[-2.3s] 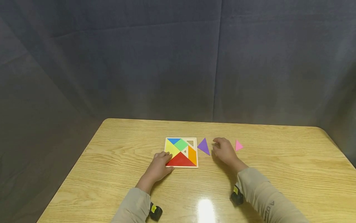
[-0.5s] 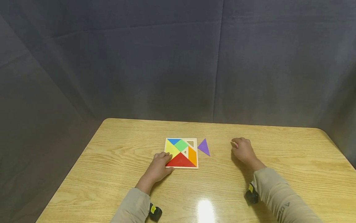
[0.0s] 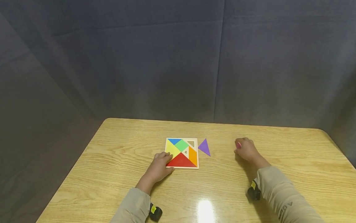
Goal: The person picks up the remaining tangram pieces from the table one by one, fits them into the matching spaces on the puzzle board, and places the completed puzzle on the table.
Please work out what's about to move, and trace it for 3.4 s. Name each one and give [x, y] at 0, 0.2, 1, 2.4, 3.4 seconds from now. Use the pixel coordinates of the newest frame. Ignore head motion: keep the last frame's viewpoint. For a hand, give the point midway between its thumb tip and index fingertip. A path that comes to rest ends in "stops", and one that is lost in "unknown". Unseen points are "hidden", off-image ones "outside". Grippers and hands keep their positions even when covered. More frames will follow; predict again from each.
pink triangle tangram piece: [239, 145] [239, 147] [238, 147] [237, 152] [236, 148]

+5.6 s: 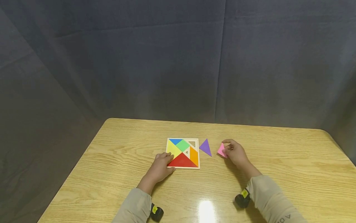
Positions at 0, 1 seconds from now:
pink triangle tangram piece: [222, 151] [209, 154]
right hand: [221, 145] [209, 148]

